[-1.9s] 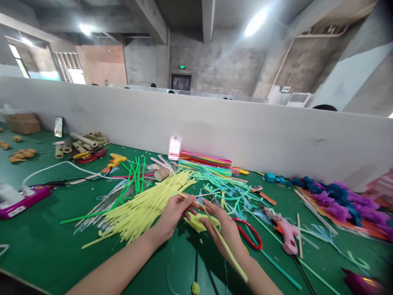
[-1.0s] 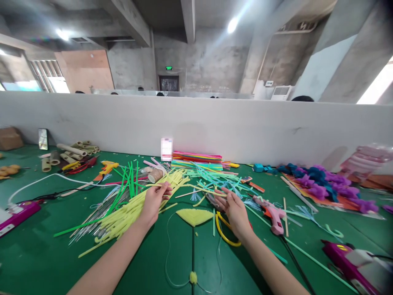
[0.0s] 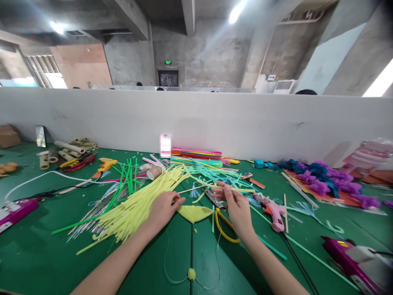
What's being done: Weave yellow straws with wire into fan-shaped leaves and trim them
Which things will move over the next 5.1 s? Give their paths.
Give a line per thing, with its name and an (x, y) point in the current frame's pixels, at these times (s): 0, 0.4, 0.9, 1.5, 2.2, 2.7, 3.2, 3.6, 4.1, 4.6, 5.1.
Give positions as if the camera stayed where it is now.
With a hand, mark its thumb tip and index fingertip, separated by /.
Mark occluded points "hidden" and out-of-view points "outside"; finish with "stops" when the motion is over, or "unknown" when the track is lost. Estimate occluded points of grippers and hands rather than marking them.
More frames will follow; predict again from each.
yellow pipe cleaner: (214, 187) (221, 192) (225, 200) (231, 215) (208, 218) (205, 224) (201, 215) (200, 220) (202, 223) stops
yellow woven leaf on wire stem: (193, 214) (192, 214) (188, 202) (187, 203) (189, 209) stops
left hand: (185, 198)/(182, 202) (184, 197)/(178, 211) (179, 191)/(178, 198) (176, 186)/(176, 195) (176, 230)/(177, 219) (178, 222)/(177, 222) (176, 197)/(174, 199) (182, 211)/(177, 211) (178, 210)/(178, 212) (185, 217)/(179, 210) (185, 215)/(178, 210)
right hand: (224, 186)/(216, 184) (236, 187)/(225, 190) (248, 185)/(239, 194) (257, 181)/(255, 198) (227, 187)/(223, 198) (226, 187)/(223, 199) (218, 192)/(215, 203) (218, 192)/(218, 206) stops

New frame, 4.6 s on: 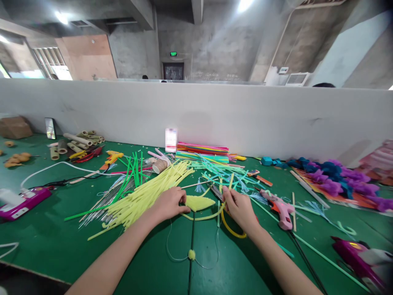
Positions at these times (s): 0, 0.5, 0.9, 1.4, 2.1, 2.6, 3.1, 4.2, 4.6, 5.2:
yellow pipe cleaner: (208, 218) (208, 217) (207, 218) (206, 217) (206, 218) (204, 218) (201, 215) (201, 217) (197, 218) (197, 214)
left hand: (190, 211)/(185, 204) (190, 208)/(183, 204) (188, 206)/(185, 208) (180, 185)/(179, 189) (181, 211)/(175, 208) (175, 213)/(172, 213) (182, 197)/(181, 198) (187, 190)/(183, 194) (192, 195)/(191, 198) (194, 198)/(193, 198)
right hand: (224, 189)/(224, 202) (224, 189)/(223, 202) (223, 190)/(224, 202) (223, 190)/(224, 203) (223, 190)/(223, 203) (223, 190)/(223, 203) (220, 191)/(221, 205) (213, 197)/(215, 210) (210, 200)/(214, 214) (208, 204)/(207, 210)

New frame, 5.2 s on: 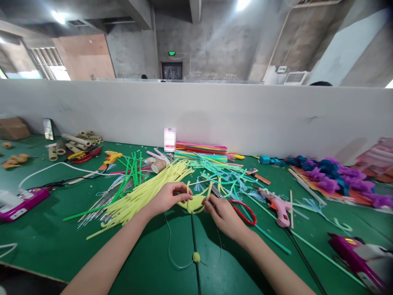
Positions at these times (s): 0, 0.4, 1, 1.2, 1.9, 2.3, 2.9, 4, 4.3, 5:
yellow pipe cleaner: (195, 212) (192, 216) (188, 217) (188, 218) (187, 217) (188, 217) (189, 220) (188, 215) stops
left hand: (192, 197)/(191, 196) (196, 200)/(196, 199) (195, 196)/(195, 199) (195, 195)/(195, 196) (197, 197)/(197, 198) (198, 197)/(199, 199) (198, 199)/(198, 203) (192, 190)/(190, 196) (191, 196)/(190, 192) (189, 211)/(191, 212)
right hand: (206, 202)/(205, 209) (199, 207)/(199, 213) (197, 211)/(196, 217) (197, 212)/(196, 218) (196, 213)/(196, 219) (196, 214)/(195, 219) (188, 222)/(188, 220) (185, 229)/(190, 226) (192, 220)/(190, 217) (195, 211)/(193, 216)

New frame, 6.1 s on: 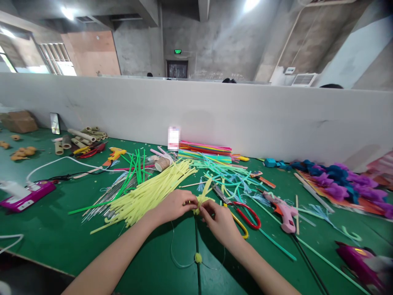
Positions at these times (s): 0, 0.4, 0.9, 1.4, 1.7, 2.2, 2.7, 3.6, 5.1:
yellow pipe cleaner: (198, 207) (196, 207) (198, 210) (199, 209) (196, 211) (193, 210) (191, 215) (191, 213) (190, 210)
yellow woven leaf on wire stem: (199, 202) (196, 202) (197, 202) (197, 203) (195, 203) (192, 203) stops
left hand: (199, 207)/(198, 210) (194, 204)/(192, 206) (191, 207)/(191, 209) (198, 212)/(194, 205) (188, 209)/(188, 208) (183, 208)/(183, 206) (177, 205)/(179, 204) (177, 202)/(178, 201) (174, 206)/(174, 205)
right hand: (201, 207)/(200, 213) (210, 199)/(208, 197) (215, 204)/(210, 201) (219, 198)/(216, 187) (218, 198)/(213, 197) (218, 200)/(212, 197) (211, 204)/(207, 200) (208, 202)/(208, 199) (212, 204)/(208, 200)

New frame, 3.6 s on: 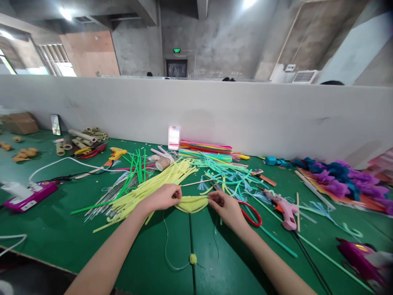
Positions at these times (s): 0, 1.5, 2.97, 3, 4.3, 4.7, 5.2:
left hand: (178, 201)/(180, 200) (176, 204)/(175, 204) (180, 209)/(179, 209) (180, 209)/(179, 209) (182, 216)/(178, 212) (190, 217)/(184, 213) (192, 205)/(183, 209)
right hand: (209, 200)/(208, 197) (213, 202)/(209, 198) (212, 214)/(208, 213) (211, 214)/(208, 213) (210, 217)/(208, 218) (210, 213)/(209, 214) (210, 218)/(210, 217)

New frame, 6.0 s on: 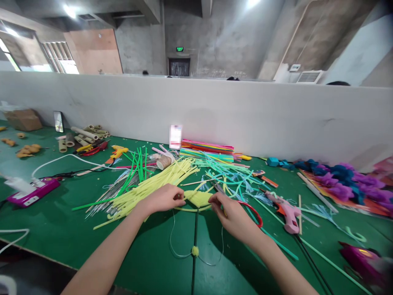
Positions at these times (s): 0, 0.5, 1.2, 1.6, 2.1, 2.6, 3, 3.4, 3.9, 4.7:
yellow pipe cleaner: (196, 211) (192, 212) (200, 207) (201, 204) (202, 204) (203, 203) (203, 201) (201, 198) (204, 197) (203, 193)
yellow woven leaf on wire stem: (199, 198) (194, 197) (201, 197) (202, 197) (203, 197) (202, 197) (202, 195) (203, 195) (201, 194) (203, 187)
left hand: (187, 203)/(179, 205) (191, 205)/(185, 208) (200, 208)/(200, 210) (200, 201)/(198, 204) (200, 202)/(202, 205) (199, 204)/(202, 206) (203, 205)/(204, 206) (202, 203)/(202, 204) (205, 204)/(204, 199) (196, 190)/(192, 186)
right hand: (214, 204)/(210, 206) (212, 201)/(210, 187) (207, 204)/(204, 206) (206, 204)/(205, 205) (206, 203)/(203, 206) (208, 199)/(207, 204) (206, 203)/(203, 206) (202, 203)/(199, 207) (204, 202)/(201, 206) (216, 192)/(215, 195)

